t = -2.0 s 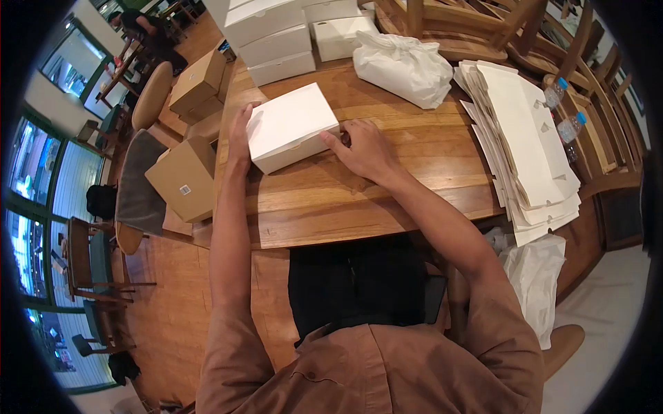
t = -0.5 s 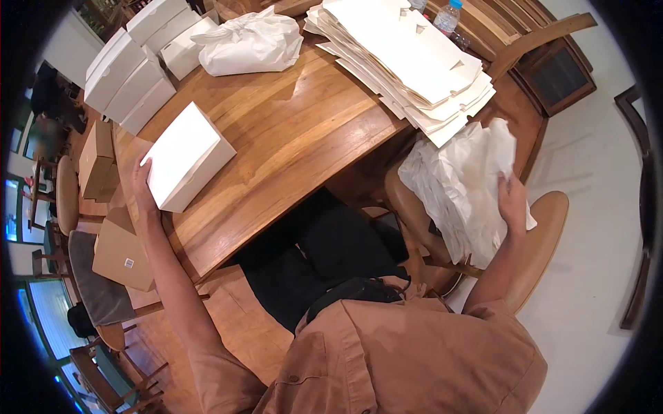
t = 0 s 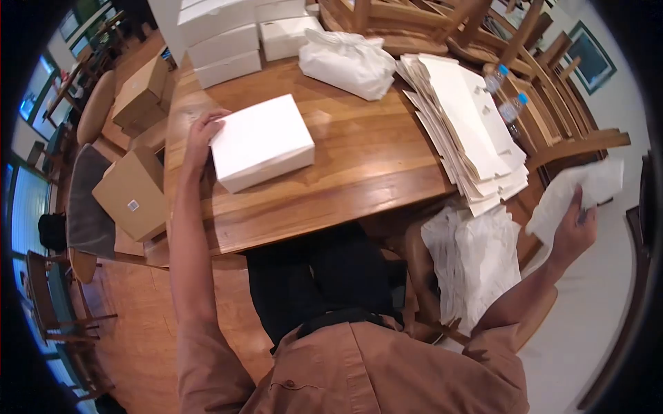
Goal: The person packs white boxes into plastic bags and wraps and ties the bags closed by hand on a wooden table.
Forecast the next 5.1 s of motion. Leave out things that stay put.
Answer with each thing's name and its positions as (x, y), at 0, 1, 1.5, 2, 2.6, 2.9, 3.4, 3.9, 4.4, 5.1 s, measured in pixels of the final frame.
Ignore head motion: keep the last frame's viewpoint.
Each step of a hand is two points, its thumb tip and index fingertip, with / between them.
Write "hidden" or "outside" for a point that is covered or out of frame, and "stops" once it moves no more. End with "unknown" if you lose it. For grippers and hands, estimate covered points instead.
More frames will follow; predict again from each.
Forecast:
white plastic bag: (573, 195) (265, 61) (297, 63) (343, 40) (335, 28) (347, 33) (383, 71) (380, 88) (369, 96) (361, 101)
left hand: (222, 120)/(228, 111) (221, 101)/(228, 106) (225, 113)/(230, 111) (312, 72)/(278, 55) (263, 55)/(255, 62) (272, 42)/(263, 40) (321, 99)/(333, 81) (326, 117)/(341, 99) (339, 136)/(347, 118) (346, 165)/(331, 136)
right hand: (578, 190)/(581, 183) (289, 62)/(301, 48) (354, 68)/(362, 53) (387, 57)/(376, 69) (339, 72)/(389, 49) (309, 108)/(315, 104) (323, 84)/(333, 67) (335, 84)/(343, 68) stops

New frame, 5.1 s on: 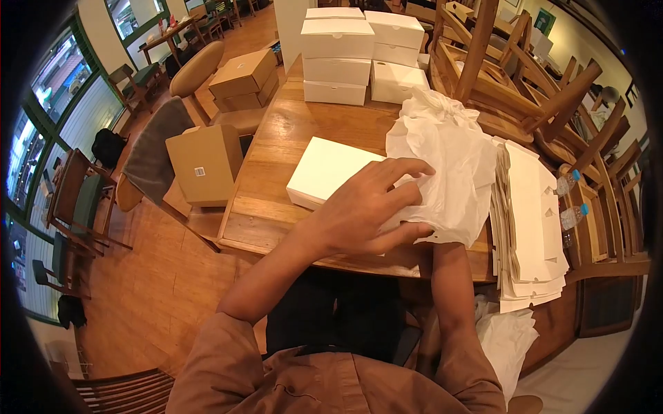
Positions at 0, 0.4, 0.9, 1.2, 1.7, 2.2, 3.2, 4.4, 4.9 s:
white cardboard box: (331, 174) (331, 174) (316, 187) (305, 183) (295, 173) (191, 134) (395, 249) (405, 207) (402, 178)
white plastic bag: (445, 178) (435, 180) (448, 185) (449, 238) (428, 166) (370, 158) (340, 130) (354, 121) (349, 140)
left hand: (413, 230)/(410, 202) (316, 156)/(312, 113) (289, 236)/(301, 162) (299, 240)/(281, 163) (311, 200)/(275, 156) (209, 145)/(168, 129) (348, 276)/(379, 176) (326, 172)/(318, 149) (349, 205)/(355, 171)
right hand: (429, 153)/(437, 138) (432, 147)/(436, 133) (482, 157)/(470, 141) (527, 157)/(504, 139) (495, 81)/(465, 79) (446, 105)/(416, 109) (415, 118)/(376, 133) (466, 176)/(435, 173) (444, 160)/(429, 154)

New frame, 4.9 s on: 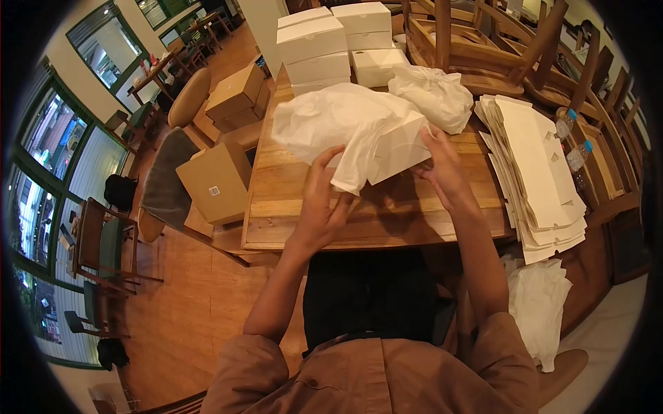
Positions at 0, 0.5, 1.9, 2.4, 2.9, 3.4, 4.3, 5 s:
white cardboard box: (394, 147) (391, 159) (375, 153) (389, 149) (369, 173) (396, 155) hidden hidden
white plastic bag: (337, 124) (330, 132) (331, 134) (333, 145) (341, 158) (382, 156) (356, 152) (386, 129)
left hand: (351, 182)/(349, 151) (346, 198)/(351, 163) (330, 189)/(337, 179) (298, 199)/(287, 167) (268, 126)/(299, 131) (322, 108)/(351, 116) (270, 108)/(282, 103) (386, 175)/(399, 152)
right hand: (429, 122)/(418, 122) (409, 143)/(409, 146) (398, 137)/(405, 153) (409, 122)/(420, 128) (389, 135)/(390, 134) (408, 111)/(395, 106) (364, 132)/(362, 127) (421, 125)/(437, 101)

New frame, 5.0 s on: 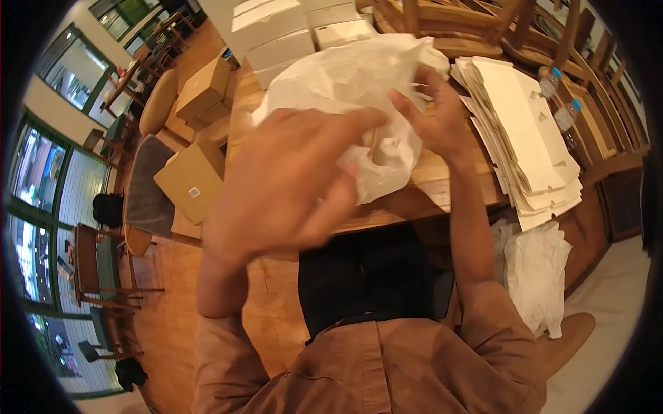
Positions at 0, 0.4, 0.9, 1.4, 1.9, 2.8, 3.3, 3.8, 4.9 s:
white cardboard box: hidden (320, 178) (345, 152) (346, 137) (358, 146) (336, 114) hidden hidden hidden
white plastic bag: (347, 103) (325, 162) (326, 136) (327, 154) (332, 151) (328, 114) (315, 111) (305, 121) (330, 129)
left hand: (346, 157)/(360, 128) (364, 131)/(348, 123) (344, 167)/(361, 119) (328, 171)/(368, 147) (187, 166)/(161, 123) (312, 153)/(291, 129) (234, 92)/(239, 69) (301, 190)/(264, 126) (300, 110)/(306, 106)
right hand: (391, 94)/(406, 65) (373, 82)/(391, 78) (388, 80)/(412, 82) (367, 90)/(398, 50) (400, 184)/(391, 45) (375, 106)/(367, 74) (357, 140)/(363, 83) (354, 148)/(356, 84) (331, 141)/(337, 42)

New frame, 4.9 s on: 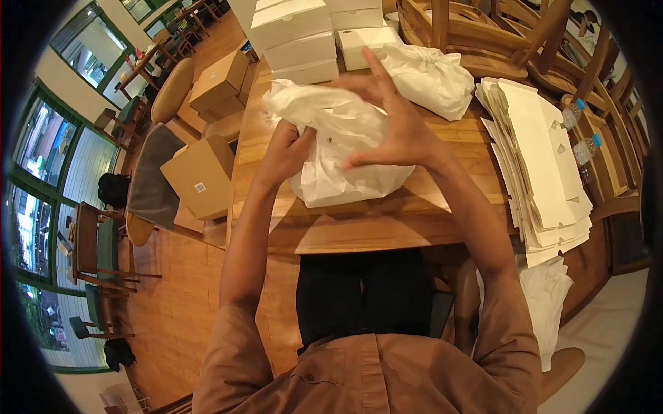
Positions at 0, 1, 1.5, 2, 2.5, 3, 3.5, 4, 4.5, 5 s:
white plastic bag: (347, 147) (352, 148) (360, 151) (355, 150) (353, 151) (351, 153) (355, 156) (362, 149) (371, 151) (370, 149)
left hand: (316, 121)/(323, 117) (351, 112)/(343, 99) (355, 136)/(360, 119) (350, 96)/(360, 92) (351, 99)/(362, 102) (347, 96)/(364, 109) (361, 126)/(365, 114) (357, 115)/(361, 111) (366, 144)/(369, 127) (361, 141)/(363, 130)
right hand: (348, 163)/(364, 53) (367, 125)/(377, 111) (361, 133)/(368, 115) (360, 131)/(359, 121) (364, 121)/(370, 92) (358, 143)/(352, 133) (358, 135)/(363, 100) (361, 130)/(367, 102) (372, 128)/(376, 102) (371, 108)/(372, 96)

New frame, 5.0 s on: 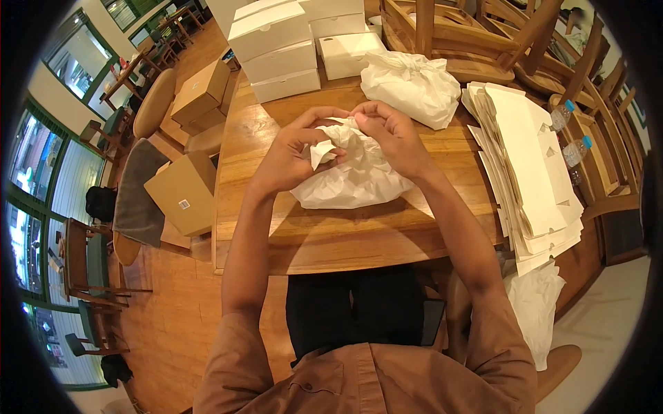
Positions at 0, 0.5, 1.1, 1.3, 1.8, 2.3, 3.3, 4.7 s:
white plastic bag: (352, 169) (348, 169) (343, 169) (346, 164) (354, 149) (358, 141) (343, 133) (341, 133)
left hand: (343, 160)/(344, 149) (343, 148)/(352, 139) (352, 155)/(353, 147) (345, 143)/(354, 116) (340, 136)/(358, 123) (330, 130)/(355, 144) (314, 112)/(318, 106) (338, 125)/(334, 115)
right hand: (353, 125)/(354, 111) (355, 124)/(354, 107) (348, 125)/(353, 139) (355, 117)/(359, 139) (375, 101)/(380, 117) (386, 94)/(392, 114) (368, 116)/(370, 94) (365, 116)/(366, 110)

